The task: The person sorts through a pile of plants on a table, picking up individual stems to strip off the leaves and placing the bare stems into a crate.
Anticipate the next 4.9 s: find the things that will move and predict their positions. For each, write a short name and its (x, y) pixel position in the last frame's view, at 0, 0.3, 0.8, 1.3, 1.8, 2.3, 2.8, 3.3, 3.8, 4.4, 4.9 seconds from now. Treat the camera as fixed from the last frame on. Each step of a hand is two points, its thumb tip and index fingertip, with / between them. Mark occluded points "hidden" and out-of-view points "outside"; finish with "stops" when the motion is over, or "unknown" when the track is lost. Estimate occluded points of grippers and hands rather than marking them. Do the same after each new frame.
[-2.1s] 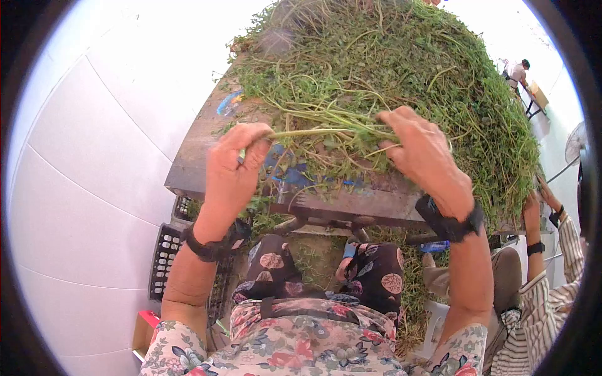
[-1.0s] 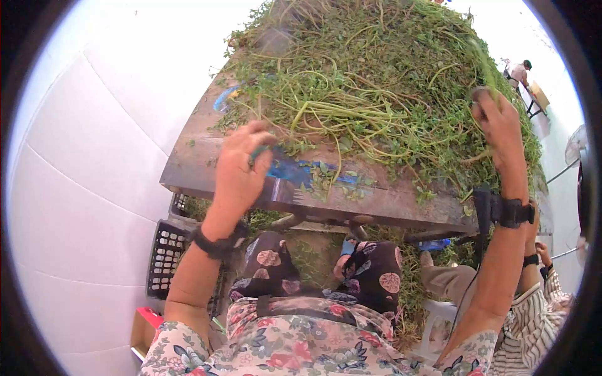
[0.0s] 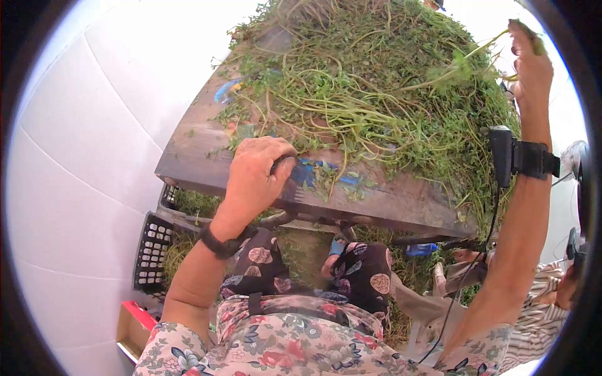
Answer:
bunch of long green plant stems: (494, 52) (485, 77) (491, 145) (382, 187) (365, 211) (362, 230) (353, 222) (389, 214) (420, 213) (344, 247) (373, 234)
left hand: (287, 163)/(289, 153) (288, 162)/(289, 153) (288, 161)/(288, 152) (319, 183)/(328, 171) (328, 205)/(320, 190) (321, 226)/(320, 236) (350, 268)/(355, 266) (341, 262)/(349, 240) (330, 243)/(330, 243) (339, 255)/(342, 244) (320, 239)/(325, 227)
right hand: (507, 28)/(508, 29) (483, 56)/(482, 59) (491, 144)/(484, 142) (402, 212)/(396, 210) (386, 237)/(383, 233) (392, 244)/(388, 241) (366, 235)/(360, 237) (380, 228)/(375, 224) (434, 215)/(425, 222) (364, 252)/(360, 238) (387, 245)/(379, 256)

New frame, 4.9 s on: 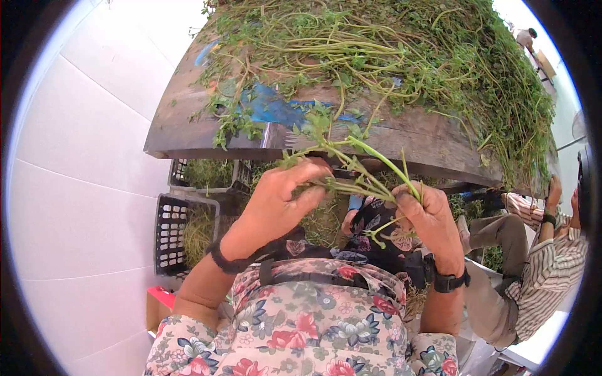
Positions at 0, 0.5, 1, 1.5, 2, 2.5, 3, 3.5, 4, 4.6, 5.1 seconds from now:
bunch of long green plant stems: (384, 180) (386, 197) (376, 204) (380, 201) (372, 203) (374, 212) (376, 215) (380, 217) (376, 214) (376, 215) (375, 226)
left hand: (320, 191)/(325, 176) (335, 223)/(337, 193) (342, 218)/(347, 199) (315, 194)/(323, 184) (328, 201)/(335, 191) (320, 202)/(323, 186) (322, 206)/(322, 195) (296, 186)/(297, 184) (320, 206)/(321, 181) (320, 212)/(323, 203) (304, 196)/(305, 190)
right hand: (402, 194)/(395, 207) (400, 213)/(395, 224) (388, 221)/(387, 228) (395, 217)/(390, 224) (387, 222)/(386, 225) (387, 228)/(388, 234) (389, 232)/(389, 234) (394, 233)/(393, 233) (391, 229)/(383, 237) (392, 225)/(387, 235) (397, 238)/(399, 242)

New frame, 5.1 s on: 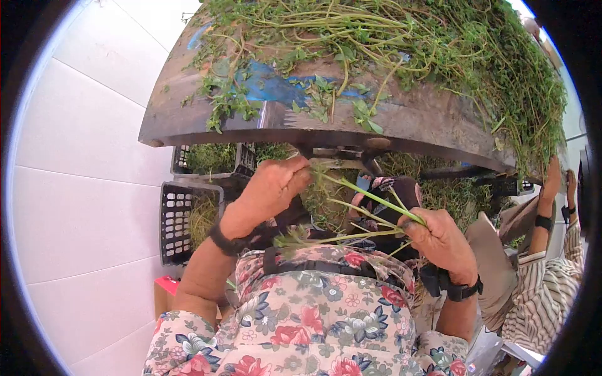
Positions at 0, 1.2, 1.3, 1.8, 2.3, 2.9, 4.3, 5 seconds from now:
bunch of long green plant stems: (384, 211) (388, 200) (388, 199) (406, 188) (410, 187) (406, 190) (375, 199) (488, 177)
left hand: (306, 179)/(307, 173) (321, 183)/(331, 171) (322, 178)/(329, 167) (309, 184)/(324, 169) (327, 199)/(336, 184) (326, 193)/(328, 194) (325, 166)/(325, 162) (340, 202)/(345, 197)
right hand: (407, 225)/(409, 229) (408, 218)/(410, 220) (408, 214)/(407, 216) (422, 199)/(414, 208) (430, 195)/(418, 201) (420, 201)/(413, 214) (394, 224)/(397, 221) (495, 183)/(473, 197)

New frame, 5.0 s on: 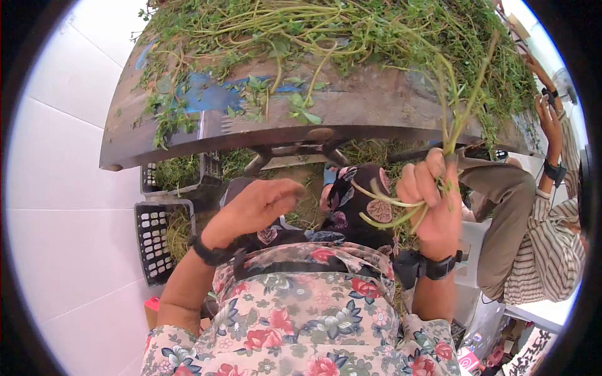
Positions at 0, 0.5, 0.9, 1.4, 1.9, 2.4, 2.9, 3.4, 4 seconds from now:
bunch of long green plant stems: (446, 150) (379, 146) (382, 149) (393, 146) (324, 159) (128, 181) (149, 234) hidden hidden
left hand: (294, 199)/(299, 193) (328, 195)/(335, 174) (293, 176)/(301, 166) (310, 193)/(320, 177) (332, 229)/(347, 196) (175, 179)/(184, 183) (133, 237)/(136, 237) (97, 158)/(102, 147) (162, 93)/(172, 87)
right hand: (456, 155)/(432, 174) (381, 155)/(364, 170) (370, 175)/(360, 175) (399, 152)/(370, 162) (318, 192)/(301, 190) (346, 171)/(335, 159) (393, 111)/(391, 100) (389, 75)/(390, 68) (390, 75)/(391, 69)

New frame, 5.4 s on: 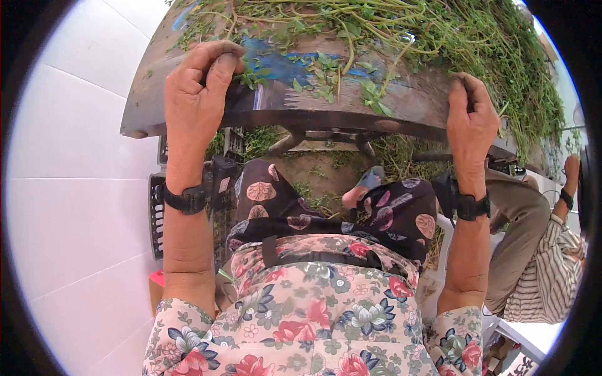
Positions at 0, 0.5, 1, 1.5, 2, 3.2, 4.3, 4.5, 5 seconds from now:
bunch of leafy green sprigs: hidden hidden hidden hidden outside (346, 82) (377, 128) (366, 133) (349, 200)
left hand: (230, 57)/(236, 53) (236, 52)/(240, 50) (235, 54)/(235, 48) (232, 55)/(235, 50) (287, 48)/(291, 42) (338, 107)/(347, 87) (345, 196)/(346, 182) (324, 203)/(333, 186) (334, 208)/(334, 195)
right hand: (456, 83)/(457, 76) (456, 86)/(456, 79) (453, 89)/(457, 80) (453, 94)/(456, 84) outside (376, 147)/(368, 131) (368, 164)/(354, 156) (370, 175)/(363, 171) (374, 208)/(373, 202)

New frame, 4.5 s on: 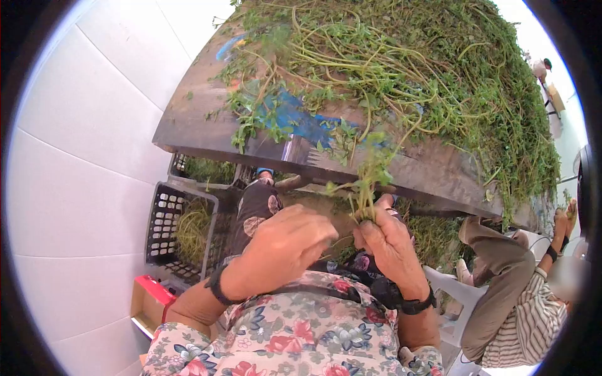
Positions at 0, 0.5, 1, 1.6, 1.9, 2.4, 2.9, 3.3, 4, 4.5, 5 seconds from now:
bunch of leafy green sprigs: (367, 193) (344, 246) (337, 230) (333, 243) (329, 259) (320, 300) (348, 249) (329, 220) (312, 203) hidden hidden
left hand: (324, 245)/(334, 233) (331, 250)/(332, 240) (334, 235)/(332, 227) (335, 248)/(328, 249) (330, 265)/(316, 264) (308, 306)/(282, 298) (248, 192)/(248, 194) (256, 190)/(262, 183) (296, 215)/(296, 215) (174, 188)/(177, 183) (348, 139)/(358, 135)
right hand: (364, 228)/(359, 224) (364, 255)/(363, 250) (348, 241)/(346, 223) (345, 252)/(347, 245) (336, 271)/(343, 267) (332, 310)/(339, 306) (355, 254)/(347, 249) (334, 231)/(331, 222) (382, 211)/(370, 216) (384, 228)/(375, 229) (472, 86)/(463, 85)

